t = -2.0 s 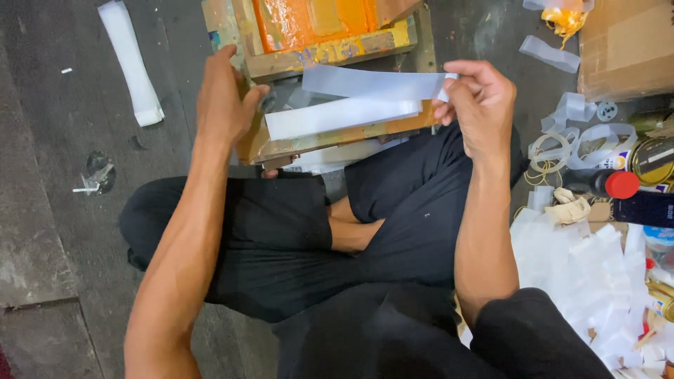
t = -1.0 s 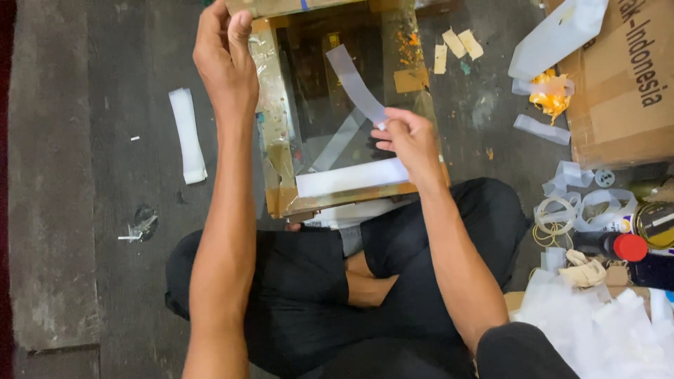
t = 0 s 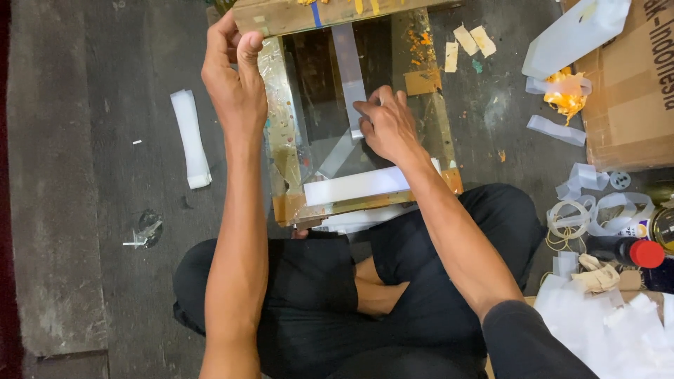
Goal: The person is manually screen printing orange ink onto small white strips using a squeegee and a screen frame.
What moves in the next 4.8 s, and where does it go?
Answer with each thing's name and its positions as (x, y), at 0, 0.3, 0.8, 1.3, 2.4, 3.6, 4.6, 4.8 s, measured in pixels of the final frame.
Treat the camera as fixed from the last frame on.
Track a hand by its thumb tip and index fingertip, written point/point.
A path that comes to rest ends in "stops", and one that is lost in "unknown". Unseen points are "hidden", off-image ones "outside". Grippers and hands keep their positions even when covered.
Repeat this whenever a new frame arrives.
wooden screen printing frame with orange ink: (337, 11) (338, 11) (340, 8) (342, 6) (341, 8) (340, 9) (347, 22) (353, 40)
translucent white strip: (350, 76) (348, 76) (347, 76) (347, 76) (348, 74) (348, 74) (356, 89) (356, 89)
left hand: (261, 32)/(245, 10) (261, 33)/(245, 11) (261, 28)/(246, 8) (260, 27)/(245, 6) (260, 29)/(245, 7) (260, 31)/(245, 8) (266, 52)/(253, 35) (282, 82)/(268, 76)
right hand: (368, 119)/(356, 106) (366, 119)/(355, 103) (365, 122)/(355, 107) (364, 121)/(354, 107) (366, 120)/(357, 107) (365, 121)/(358, 107) (375, 132)/(366, 124) (385, 137)/(376, 127)

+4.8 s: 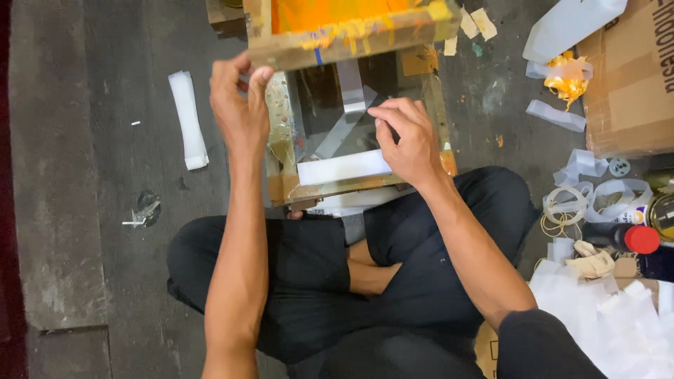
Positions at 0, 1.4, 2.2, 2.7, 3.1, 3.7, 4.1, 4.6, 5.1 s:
wooden screen printing frame with orange ink: (350, 21) (351, 55) stops
wooden squeegee: hidden (422, 65) (348, 11) (360, 92) (363, 104) (342, 20) (358, 106) (363, 87) (343, 34)
left hand: (274, 64)/(260, 58) (315, 124)/(294, 117) (303, 66)/(283, 63) (298, 66)/(281, 65) (295, 70)/(282, 67) stops
right hand: (380, 123)/(371, 113) (398, 124)/(387, 114) (355, 25)/(356, 5) (370, 101)/(361, 90) (377, 111)/(363, 94) (352, 29)/(344, 12) (375, 110)/(361, 97) (366, 92)/(356, 80) (351, 42)/(344, 23)

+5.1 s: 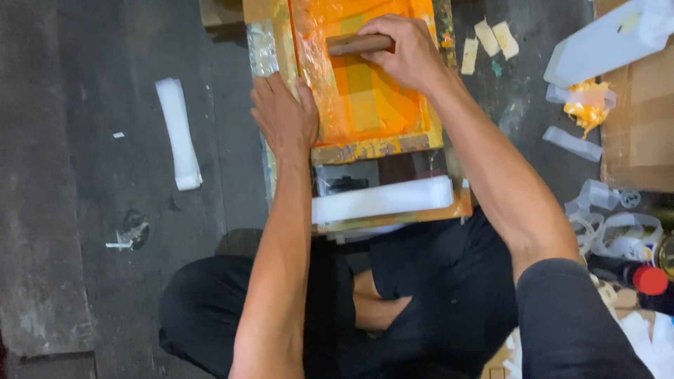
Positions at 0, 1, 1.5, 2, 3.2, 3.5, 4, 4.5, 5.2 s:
wooden squeegee: (360, 44) (368, 58) (375, 119) (384, 143) (383, 137) (379, 56) (363, 62) (374, 136) (357, 32)
right hand: (368, 53)/(362, 31) (379, 67)/(373, 45) (377, 120)/(374, 112) (396, 151)/(385, 130) (393, 145)/(385, 127) (390, 64)/(385, 43) (377, 70)/(369, 49) (389, 141)/(375, 122) (366, 40)/(362, 18)

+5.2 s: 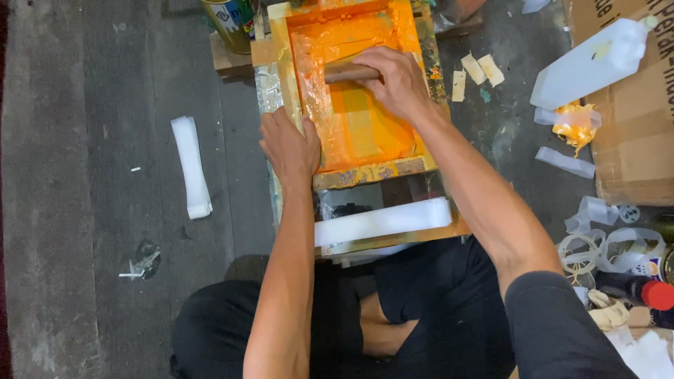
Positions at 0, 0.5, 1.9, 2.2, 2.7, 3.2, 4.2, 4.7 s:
wooden squeegee: (353, 73) (373, 163) (372, 161) (371, 157) (354, 70) (370, 151) (357, 78) (371, 157)
right hand: (361, 79)/(357, 61) (388, 167)/(377, 152) (387, 166)/(375, 152) (391, 162)/(373, 148) (367, 76)/(357, 57) (392, 154)/(374, 140) (366, 86)/(356, 73) (382, 160)/(373, 151)

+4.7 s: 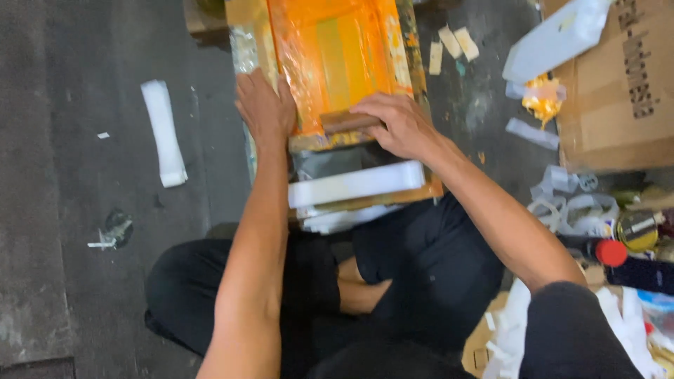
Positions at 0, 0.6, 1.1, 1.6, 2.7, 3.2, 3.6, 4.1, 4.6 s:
wooden squeegee: (351, 121) (345, 79) (336, 63) (352, 114) (355, 105) (353, 94) (336, 44) (354, 112) (403, 57)
left hand: (283, 78)/(265, 74) (282, 79)/(266, 77) (286, 84)/(270, 82) (283, 71)/(266, 63) (284, 70)/(265, 65) (280, 67)/(265, 63) (285, 82)/(268, 78) (282, 70)/(263, 63) (280, 67)/(262, 60)
right hand: (361, 124)/(352, 115) (354, 82)/(345, 72) (346, 68)/(334, 54) (367, 121)/(352, 106) (358, 108)/(350, 100) (362, 96)/(351, 88) (343, 48)/(332, 34) (374, 118)/(356, 104) (404, 79)/(420, 61)

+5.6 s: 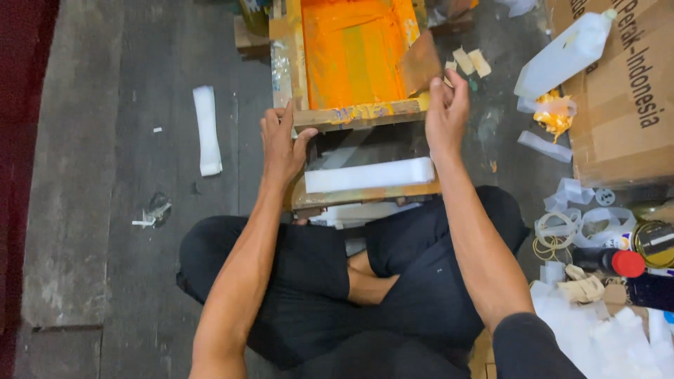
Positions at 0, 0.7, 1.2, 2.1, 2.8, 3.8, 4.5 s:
wooden screen printing frame with orange ink: (356, 51) outside outside (359, 81) (342, 67) stops
wooden squeegee: (421, 63) hidden hidden (409, 73) stops
translucent white strip: hidden (351, 82) (353, 88) (390, 107) (229, 99) (208, 119) (211, 122)
left hand: (314, 128)/(294, 99) (284, 4)/outside (288, 16)/(264, 0) (317, 126)/(305, 102) (228, 104)/(239, 120) (225, 160)/(192, 144) (214, 157)/(199, 143)
right hand: (436, 84)/(444, 71) (367, 138)/(369, 118) (361, 135)/(361, 135) (429, 83)/(425, 72) (238, 125)/(230, 115) (222, 131)/(218, 126) (226, 123)/(225, 118)

